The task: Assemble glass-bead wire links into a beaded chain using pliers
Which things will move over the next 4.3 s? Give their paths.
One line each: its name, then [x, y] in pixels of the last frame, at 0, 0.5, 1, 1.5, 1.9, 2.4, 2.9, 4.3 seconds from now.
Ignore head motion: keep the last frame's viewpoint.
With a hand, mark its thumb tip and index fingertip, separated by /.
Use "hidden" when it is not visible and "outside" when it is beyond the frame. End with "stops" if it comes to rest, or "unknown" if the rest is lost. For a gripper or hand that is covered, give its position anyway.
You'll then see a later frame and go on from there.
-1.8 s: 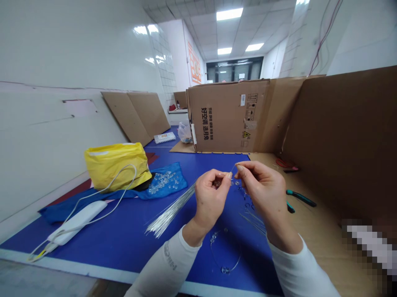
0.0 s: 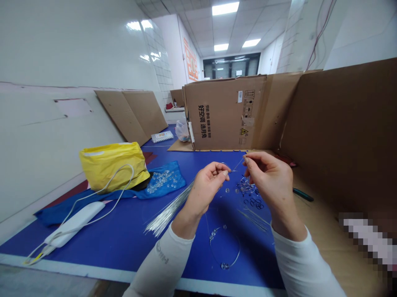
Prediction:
thin wire loop with clear glass beads: [233, 172] [230, 171] [226, 169] [225, 169] [224, 170] [228, 176] [232, 182] [233, 187]
left hand: [229, 171]/[229, 171] [224, 170]/[225, 169] [223, 169]/[221, 167] [222, 169]/[219, 167] [220, 168]/[220, 165] [227, 174]/[227, 172] [232, 179]/[232, 178] [235, 182]/[233, 182]
right hand: [245, 159]/[241, 157] [242, 161]/[239, 161] [239, 160]/[236, 162] [237, 163]/[233, 163] [234, 164]/[231, 164] [237, 165]/[231, 164] [239, 164]/[232, 165] [238, 167]/[233, 171]

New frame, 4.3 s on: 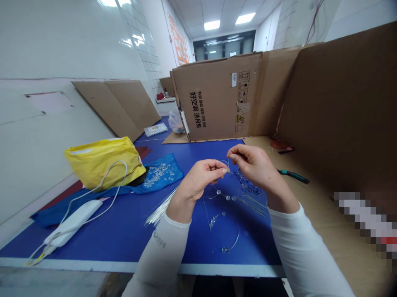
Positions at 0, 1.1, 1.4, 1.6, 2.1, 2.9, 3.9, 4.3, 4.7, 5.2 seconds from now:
thin wire loop with clear glass beads: [229, 176] [229, 176] [228, 175] [228, 176] [227, 175] [224, 172] stops
green-handled needle-nose pliers: [287, 174] [287, 174] [287, 174] [287, 174] [287, 174] [287, 174] [278, 173] [277, 173] [281, 176] [298, 163]
left hand: [231, 171]/[228, 171] [232, 172]/[229, 172] [231, 171]/[228, 172] [232, 172]/[227, 172] [231, 171]/[225, 173] [228, 171]/[223, 172] [222, 167]/[219, 170] stops
right hand: [233, 156]/[228, 160] [231, 156]/[228, 161] [231, 156]/[227, 160] [231, 157]/[226, 160] [228, 155]/[224, 159] [227, 158]/[225, 161] [278, 176]/[279, 168] [277, 179]/[282, 169] [281, 182]/[286, 176] [296, 168]/[295, 165]

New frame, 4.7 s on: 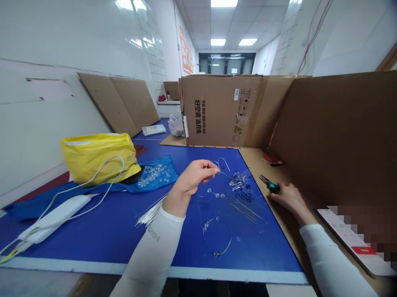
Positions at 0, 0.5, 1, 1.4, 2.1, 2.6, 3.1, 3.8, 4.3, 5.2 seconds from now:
thin wire loop with clear glass beads: [221, 176] [222, 176] [220, 174] [209, 169] stops
green-handled needle-nose pliers: [272, 186] [287, 176] [267, 168] [231, 177] [228, 176] stops
left hand: [221, 170]/[217, 173] [220, 170]/[218, 172] [220, 170]/[216, 172] [209, 164]/[206, 167] [207, 165]/[204, 168] stops
right hand: [272, 192]/[276, 187] [286, 180]/[285, 177] [261, 177]/[264, 161] [235, 179]/[237, 167] [236, 179]/[235, 170] stops

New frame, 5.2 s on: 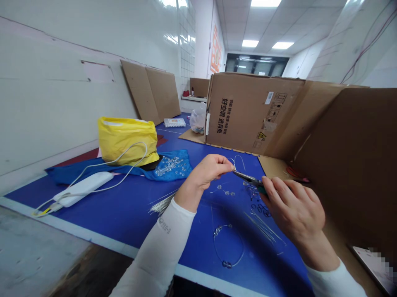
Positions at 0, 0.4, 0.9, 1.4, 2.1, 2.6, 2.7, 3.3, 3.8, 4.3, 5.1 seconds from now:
thin wire loop with clear glass beads: [233, 172] [234, 172] [236, 171] [239, 172] [241, 179] [242, 178] [242, 178] [241, 178] [241, 174] stops
green-handled needle-nose pliers: [259, 185] [259, 185] [260, 187] [264, 190] [268, 197] [270, 197] [270, 197] [270, 196] [272, 189] stops
left hand: [236, 168]/[230, 171] [236, 168]/[231, 171] [240, 167]/[234, 169] [239, 169]/[237, 171] [240, 175]/[238, 179] [240, 179]/[241, 178] [240, 178]/[240, 179] [242, 175]/[242, 175] [243, 168]/[240, 170] stops
right hand: [265, 189]/[263, 179] [265, 189]/[263, 180] [261, 192]/[263, 180] [263, 195]/[263, 185] [265, 204]/[260, 193] [266, 203]/[259, 194] [265, 203]/[259, 194] [265, 202]/[260, 191] [272, 198]/[269, 185] [273, 194]/[275, 179] [271, 192]/[272, 180]

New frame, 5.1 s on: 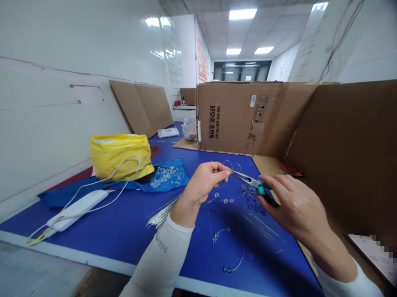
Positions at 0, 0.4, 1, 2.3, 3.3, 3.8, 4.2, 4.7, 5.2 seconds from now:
right hand: [260, 191]/[260, 179] [261, 193]/[259, 182] [260, 194]/[260, 182] [259, 193]/[260, 183] [259, 194]/[259, 183] [259, 195]/[258, 185] [259, 196]/[258, 187] [258, 198]/[254, 190] [258, 201]/[251, 193]

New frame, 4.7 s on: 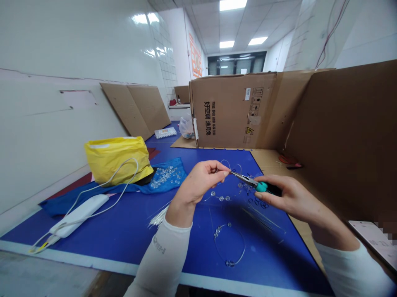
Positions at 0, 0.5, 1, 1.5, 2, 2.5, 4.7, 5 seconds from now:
green-handled needle-nose pliers: [259, 186] [258, 187] [257, 182] [256, 181] [257, 182] [259, 186] hidden [289, 195]
left hand: [231, 173]/[229, 174] [228, 173]/[227, 174] [226, 168]/[224, 172] [227, 168]/[224, 172] [227, 172]/[225, 175] [229, 175]/[225, 180] [226, 165]/[222, 168] [229, 165]/[225, 169]
right hand: [256, 192]/[251, 184] [255, 195]/[249, 187] [254, 190]/[250, 179] [254, 189]/[250, 176] [255, 189]/[252, 177] [260, 190]/[257, 180] unknown

